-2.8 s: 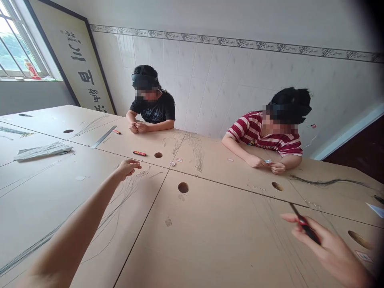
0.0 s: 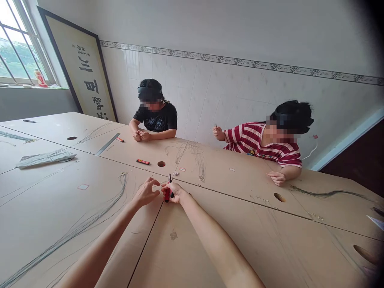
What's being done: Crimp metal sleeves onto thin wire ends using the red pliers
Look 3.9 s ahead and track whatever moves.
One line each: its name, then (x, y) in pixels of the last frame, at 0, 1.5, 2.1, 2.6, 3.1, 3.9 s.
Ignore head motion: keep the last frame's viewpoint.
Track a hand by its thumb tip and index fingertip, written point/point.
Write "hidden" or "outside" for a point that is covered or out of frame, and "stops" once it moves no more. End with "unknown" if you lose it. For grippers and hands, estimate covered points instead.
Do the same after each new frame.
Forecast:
red and black pliers: (169, 190) (173, 187) (185, 182) (184, 184) (183, 186) (194, 188)
left hand: (161, 189)/(159, 187) (159, 195)/(160, 186) (158, 193)/(158, 183) (172, 189)/(179, 192) unknown
right hand: (161, 182)/(160, 184) (165, 178)/(164, 181) (175, 176)/(174, 180) (174, 183)/(176, 183) (175, 187)/(175, 185) (185, 191)/(187, 188)

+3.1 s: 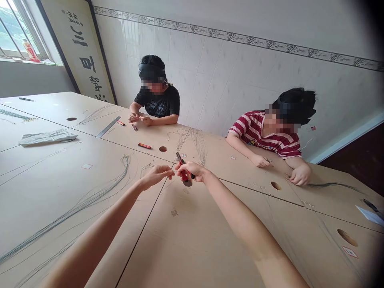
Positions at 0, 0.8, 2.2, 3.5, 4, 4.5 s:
red and black pliers: (184, 170) (194, 171) hidden hidden outside (289, 221)
right hand: (176, 170)/(176, 169) (186, 174)/(188, 171) unknown

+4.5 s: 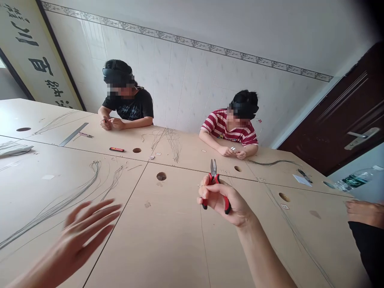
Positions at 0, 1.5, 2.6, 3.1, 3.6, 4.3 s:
red and black pliers: (215, 184) (202, 165) (199, 169) (194, 174) (193, 175) (189, 176)
thin wire strand: (204, 240) (190, 195) (188, 198) stops
left hand: (107, 232)/(123, 213) (184, 166)/(182, 175) (179, 169)/(177, 177) (180, 170)/(177, 177) (179, 171)/(177, 178) (180, 172)/(181, 178)
right hand: (207, 186)/(207, 184) (191, 167)/(190, 168) (187, 172)/(188, 167) (185, 175)/(184, 174) stops

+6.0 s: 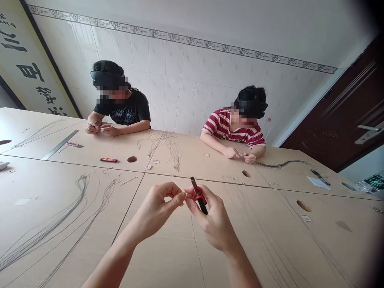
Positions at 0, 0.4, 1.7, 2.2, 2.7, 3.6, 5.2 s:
red and black pliers: (199, 196) (199, 197) (204, 193) (205, 191) (198, 195) (213, 189) (207, 193)
thin wire strand: (194, 238) (192, 239) (195, 239) (189, 240) (190, 244) (185, 244) (181, 239)
left hand: (187, 192)/(182, 204) (186, 192)/(181, 204) (190, 191)/(193, 199) (185, 192)/(185, 201) (190, 196)/(185, 209) (193, 193)/(193, 204) (192, 200)/(192, 206)
right hand: (187, 198)/(185, 196) (187, 200)/(186, 196) (190, 195)/(190, 192) (194, 194)/(192, 190) (190, 198)/(188, 196) (195, 192)/(196, 184) (194, 195)/(192, 190)

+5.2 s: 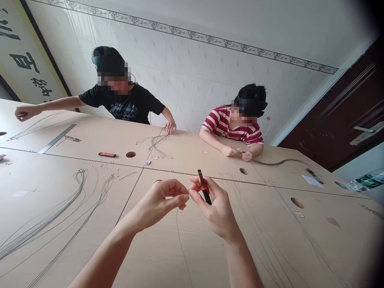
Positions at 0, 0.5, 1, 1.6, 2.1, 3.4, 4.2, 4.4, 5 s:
red and black pliers: (204, 187) (231, 175) (231, 174) (219, 183) (202, 193) (211, 196) (214, 194) (215, 192) (205, 190)
thin wire strand: (178, 230) (160, 224) (192, 187) (193, 207) (157, 195) (141, 258) (138, 267) (138, 266) (157, 231)
left hand: (190, 194)/(189, 200) (178, 208)/(176, 219) unknown
right hand: (192, 189)/(189, 184) (215, 173)/(217, 168) (214, 174)/(216, 168) (200, 182)/(201, 177) (185, 188)/(185, 184) (191, 191)/(192, 189) (195, 186)/(195, 185) (195, 185)/(196, 184) (188, 184)/(188, 184)

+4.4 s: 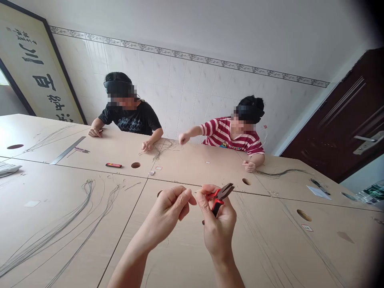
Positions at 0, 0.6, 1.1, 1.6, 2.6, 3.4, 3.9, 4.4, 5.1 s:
red and black pliers: (218, 200) (209, 198) (207, 197) (208, 196) (208, 197) (206, 200) (205, 200) (203, 199) (207, 196)
thin wire strand: (150, 270) (166, 237) (166, 237) (166, 236) (171, 233) (189, 192) stops
left hand: (192, 188)/(193, 209) (183, 189)/(182, 201) (183, 191)/(180, 202) (181, 191)/(178, 200) (182, 187)/(178, 199) (187, 190)/(184, 202) (187, 191)/(184, 202) (186, 190)/(183, 201) (188, 191)/(187, 201)
right hand: (200, 193)/(200, 193) (193, 193)/(194, 192) (190, 193)/(191, 192) (192, 193)/(193, 187) (194, 192)/(196, 184) stops

